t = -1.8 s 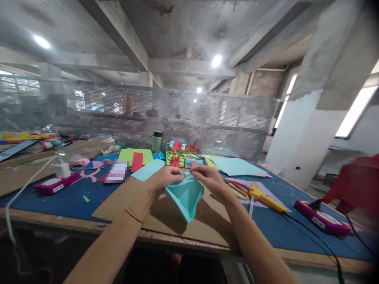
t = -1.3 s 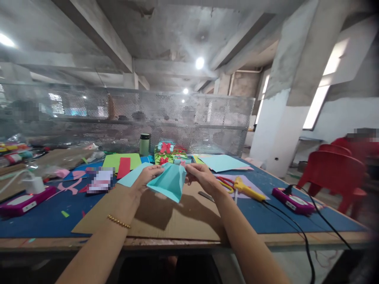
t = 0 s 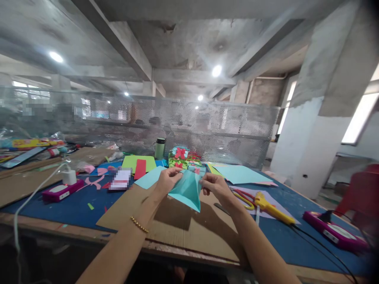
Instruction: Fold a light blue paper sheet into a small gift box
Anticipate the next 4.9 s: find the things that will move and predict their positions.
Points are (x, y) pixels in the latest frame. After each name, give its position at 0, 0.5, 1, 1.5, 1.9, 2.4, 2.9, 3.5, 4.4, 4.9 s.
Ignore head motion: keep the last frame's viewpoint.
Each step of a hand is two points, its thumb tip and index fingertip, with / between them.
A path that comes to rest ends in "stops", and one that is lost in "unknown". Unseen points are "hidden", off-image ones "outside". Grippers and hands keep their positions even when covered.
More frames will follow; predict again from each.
folded light blue paper: (187, 189) (186, 189) (186, 189) (188, 188) (188, 190) (188, 189) (187, 189) (182, 204) stops
left hand: (183, 175)/(183, 173) (180, 173)/(182, 174) (178, 173)/(179, 174) (179, 174)/(179, 170) (180, 175)/(180, 174) (176, 176)/(180, 173) (175, 175)/(180, 174) (189, 182)/(190, 180) (188, 183)/(188, 184) (191, 187)/(190, 188)
right hand: (199, 182)/(203, 186) (198, 182)/(203, 186) (197, 182)/(202, 186) (197, 182)/(202, 187) (198, 182)/(203, 186) (198, 181)/(202, 186) (198, 181)/(202, 186) (192, 189)/(198, 195) (192, 181)/(194, 188) (194, 183)/(196, 191)

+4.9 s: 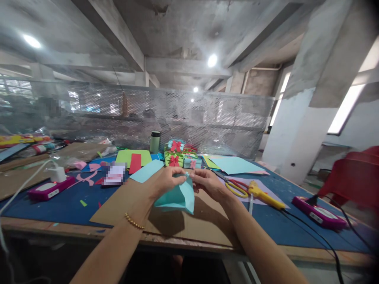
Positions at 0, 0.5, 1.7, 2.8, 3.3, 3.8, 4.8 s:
left hand: (187, 178)/(186, 180) (188, 180)/(185, 184) (183, 174)/(181, 178) (182, 173)/(181, 177) (185, 171)/(179, 179) (186, 174)/(177, 181) (187, 176)/(178, 182)
right hand: (191, 175)/(193, 182) (189, 179)/(192, 186) (188, 175)/(184, 176) (187, 177)/(182, 179) (189, 171)/(190, 180) (186, 176)/(191, 184) (184, 176)/(191, 187)

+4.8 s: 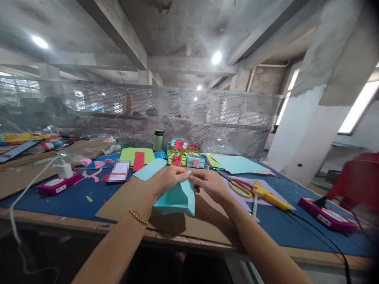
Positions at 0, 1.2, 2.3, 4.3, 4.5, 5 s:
folded light blue paper: (178, 197) (179, 198) (179, 197) (189, 179) (191, 180) (192, 196)
left hand: (190, 175)/(182, 181) (188, 180)/(183, 183) (189, 180)/(184, 183) (188, 168)/(184, 171) (187, 171)/(180, 173) (192, 174)/(189, 179)
right hand: (188, 175)/(195, 186) (190, 174)/(196, 187) (187, 176)/(194, 185) (203, 166)/(206, 173) (202, 165)/(206, 175) (197, 176)/(192, 171)

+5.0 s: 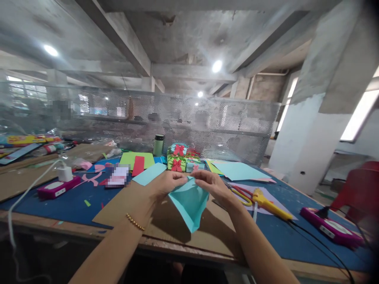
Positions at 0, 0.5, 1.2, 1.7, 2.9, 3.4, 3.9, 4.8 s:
left hand: (190, 179)/(187, 185) (190, 179)/(186, 189) (193, 185)/(189, 187) (191, 183)/(186, 188) (188, 182)/(188, 183) (187, 180)/(185, 181) (189, 185)/(187, 188) (185, 186)/(184, 186)
right hand: (195, 182)/(190, 177) (192, 182)/(190, 183) (192, 179)/(191, 179) (190, 181)/(190, 178) (194, 185)/(193, 185) (196, 175)/(193, 177) (192, 184)/(195, 190) (198, 182)/(201, 195)

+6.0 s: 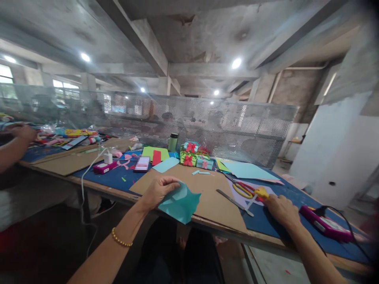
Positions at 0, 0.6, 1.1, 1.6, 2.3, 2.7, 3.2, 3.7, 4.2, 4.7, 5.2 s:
folded light blue paper: (180, 203) (185, 205) (185, 207) (186, 209) stops
yellow hot glue gun: (268, 198) (253, 190) (228, 206) (224, 208) (220, 219) stops
left hand: (181, 184)/(182, 186) (185, 188)/(189, 189) (186, 191)/(192, 192) (186, 195)/(193, 194) (188, 199)/(190, 199) stops
right hand: (266, 199)/(268, 201) (253, 200)/(248, 208) (234, 221)/(220, 213) (231, 224)/(218, 220) (226, 235)/(217, 219) (225, 233)/(218, 226) (224, 232)/(219, 230) (225, 232)/(218, 229) (226, 232)/(218, 226) (226, 232)/(219, 228) (227, 232)/(219, 224)

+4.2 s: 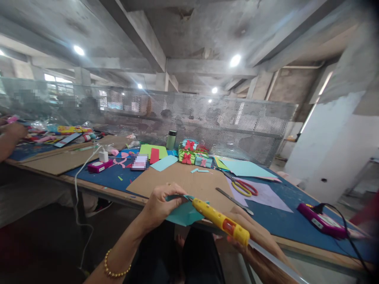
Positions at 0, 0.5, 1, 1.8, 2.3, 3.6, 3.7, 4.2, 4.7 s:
folded light blue paper: (185, 212) (185, 212) (185, 212) (185, 212) (185, 213) (187, 219) (189, 221) (194, 220) (195, 209)
yellow hot glue gun: (222, 221) (222, 221) (223, 221) (223, 223) (235, 220) (235, 184) (234, 184) (227, 187) (225, 184)
left hand: (188, 199)/(189, 199) (187, 199)/(189, 200) (187, 199)/(189, 199) (186, 200)/(188, 200) (186, 198)/(186, 197) (184, 185)/(180, 186) (185, 186)/(182, 187) (190, 189)/(188, 185) (188, 181)/(184, 174)
right hand: (229, 234)/(220, 228) (229, 235)/(220, 230) (230, 235)/(220, 226) (231, 237)/(219, 226) (242, 236)/(228, 223) (220, 190)/(218, 197) (219, 191)/(216, 186) (212, 200)/(211, 188) (213, 193)/(213, 188)

